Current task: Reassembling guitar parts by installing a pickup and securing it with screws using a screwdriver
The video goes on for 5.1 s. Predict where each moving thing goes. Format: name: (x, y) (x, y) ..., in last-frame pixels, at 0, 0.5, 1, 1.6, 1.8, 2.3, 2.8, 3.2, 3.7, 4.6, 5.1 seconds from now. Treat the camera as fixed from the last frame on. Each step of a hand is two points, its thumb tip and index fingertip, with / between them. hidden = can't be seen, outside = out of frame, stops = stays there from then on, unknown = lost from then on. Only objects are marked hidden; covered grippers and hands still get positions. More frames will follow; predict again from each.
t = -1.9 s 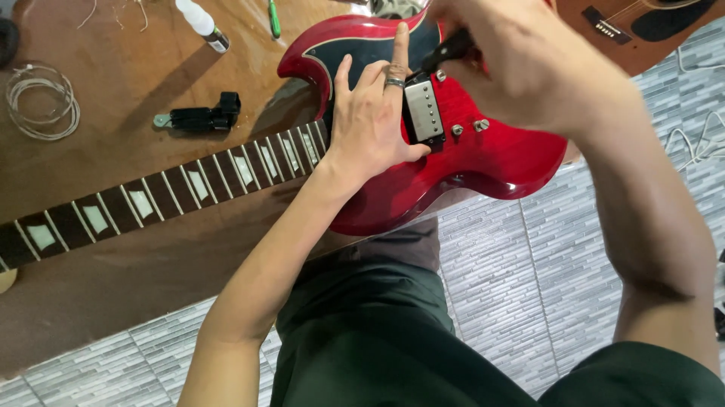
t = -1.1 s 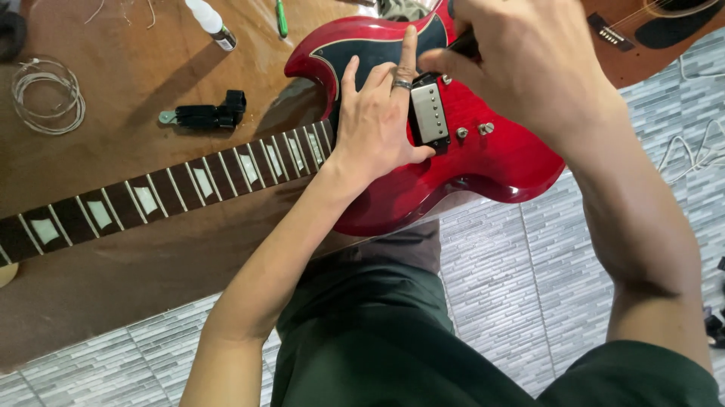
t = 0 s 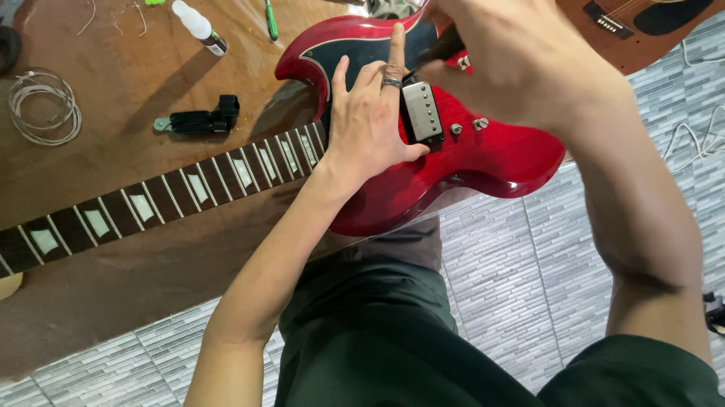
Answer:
black-handled screwdriver: (446, 46) (449, 43) (456, 23) outside outside outside (583, 164) (523, 178) (470, 147) (444, 130) (444, 135)
small mounting screw: hidden hidden hidden hidden hidden hidden (515, 165) (475, 179) hidden hidden hidden
left hand: (430, 153)/(393, 32) (430, 152)/(395, 33) (433, 152)/(393, 31) (414, 177)/(393, 121) (401, 232)/(385, 190) (365, 221)/(358, 197) (431, 155)/(429, 87) (435, 147)/(427, 64) (430, 146)/(425, 68) (429, 151)/(418, 70) (402, 146)/(414, 65)
right hand: (437, 60)/(447, 32) (437, 65)/(449, 24) (432, 45)/(432, 26) outside outside outside (523, 159)/(519, 155) (481, 179)/(480, 170) (459, 145)/(458, 154) (451, 143)/(458, 144) (452, 142)/(448, 139)

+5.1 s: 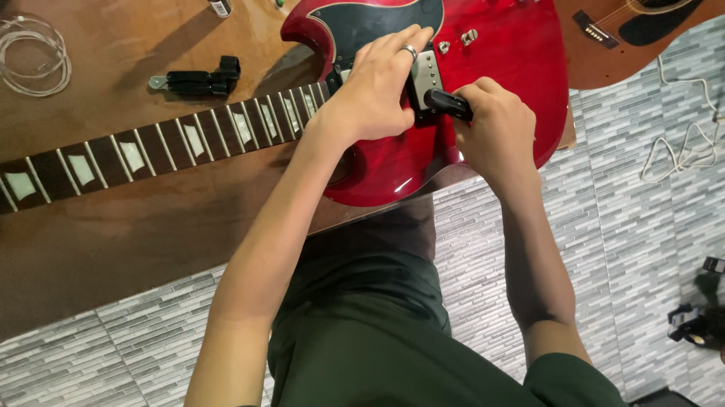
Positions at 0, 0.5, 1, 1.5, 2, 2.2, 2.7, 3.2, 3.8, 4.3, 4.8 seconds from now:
black-handled screwdriver: (452, 105) (449, 100) (449, 107) (447, 101) (454, 100) (445, 109) (448, 108) (512, 187) (449, 238) (468, 225) (471, 121)
left hand: (410, 113)/(427, 27) (429, 130)/(429, 31) (431, 126)/(429, 32) (433, 118)/(428, 33) (435, 121)/(425, 47) (431, 124)/(428, 43) (433, 124)/(428, 40) (461, 222)/(461, 231) (408, 272)/(389, 297) (444, 277)/(417, 297) (440, 133)/(453, 73)
right hand: (459, 112)/(456, 109) (447, 111)/(462, 106) (457, 112)/(463, 110) (452, 109)/(471, 115) (452, 114)/(468, 112) (457, 112)/(469, 119) (446, 115)/(469, 114) (530, 185)/(503, 163) (440, 256)/(471, 204) (449, 249)/(516, 186) (463, 129)/(467, 124)

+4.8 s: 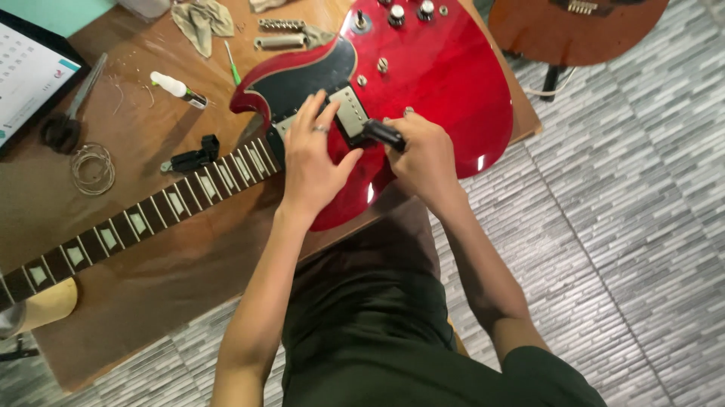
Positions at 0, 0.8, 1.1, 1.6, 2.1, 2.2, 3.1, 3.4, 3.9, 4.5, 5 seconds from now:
black-handled screwdriver: (387, 136) (373, 132) (410, 79) (377, 85) (369, 89) (368, 90) (359, 105) (371, 108) (371, 100) (378, 99) (379, 99)
left hand: (358, 154)/(338, 104) (360, 153)/(331, 77) (365, 142)/(327, 75) (365, 143)/(332, 81) (366, 142)/(333, 81) (367, 142)/(334, 81) (368, 142)/(337, 84) stops
right hand: (384, 145)/(383, 139) (388, 142)/(388, 130) (402, 77)/(400, 75) (372, 86)/(366, 75) (363, 88)/(359, 79) (362, 89)/(358, 80) (354, 115)/(345, 82) (361, 116)/(374, 91) (355, 108)/(376, 91) (361, 115)/(373, 83) (359, 113)/(372, 95)

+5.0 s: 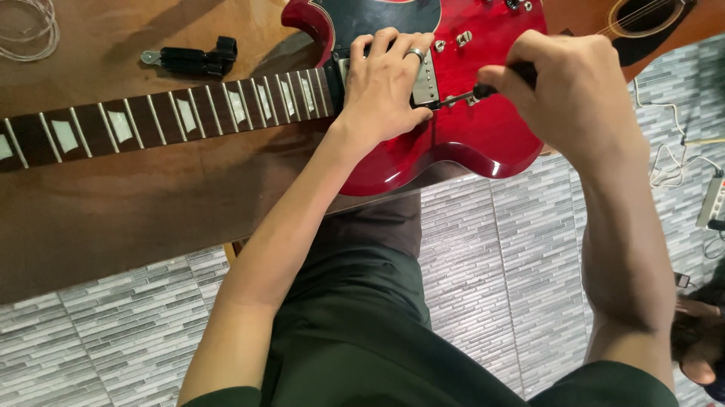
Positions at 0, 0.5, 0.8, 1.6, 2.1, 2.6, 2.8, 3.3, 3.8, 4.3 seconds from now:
left hand: (432, 115)/(430, 38) (421, 107)/(427, 31) (422, 109)/(425, 32) (423, 118)/(428, 26) (412, 119)/(425, 31) (419, 118)/(420, 22) (418, 119)/(418, 21) (435, 114)/(431, 16) (432, 110)/(453, 15) (427, 105)/(417, 42)
right hand: (479, 83)/(505, 69) (483, 82)/(516, 70) (490, 80)/(518, 70) (477, 88)/(521, 83) (492, 94)/(497, 80) (488, 91)/(501, 79) (488, 91)/(502, 80) (489, 85)/(533, 39) (493, 93)/(548, 30) (483, 90)/(552, 37)

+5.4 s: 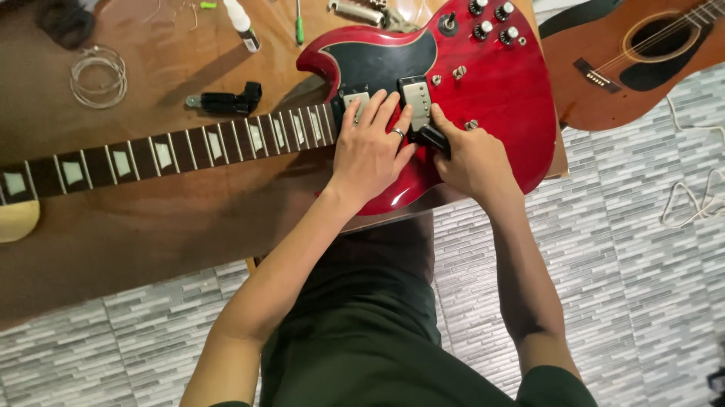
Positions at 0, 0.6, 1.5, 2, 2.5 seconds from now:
black-handled screwdriver: (436, 140) (426, 138) (437, 133) (422, 146) (441, 156)
left hand: (412, 144)/(411, 108) (408, 146)/(410, 109) (420, 138)/(418, 102) (403, 165)/(365, 116) (430, 159)/(419, 108)
right hand: (435, 154)/(431, 106) (432, 155)/(432, 106) (435, 149)/(432, 106) (425, 164)/(424, 117) (430, 169)/(432, 133)

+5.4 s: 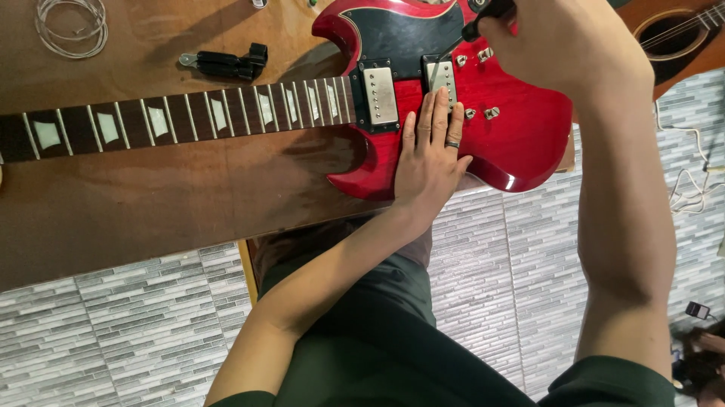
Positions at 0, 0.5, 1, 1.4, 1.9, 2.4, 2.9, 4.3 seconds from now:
black-handled screwdriver: (483, 19) (497, 23) (511, 27) (523, 30) (532, 59) (516, 81) (512, 83) (516, 87)
left hand: (469, 157)/(461, 102) (468, 157)/(460, 102) (463, 155)/(451, 109) (432, 84)/(433, 48) (469, 102)/(465, 98) (460, 117)/(453, 117) (457, 116)/(454, 116) (454, 117)/(447, 113)

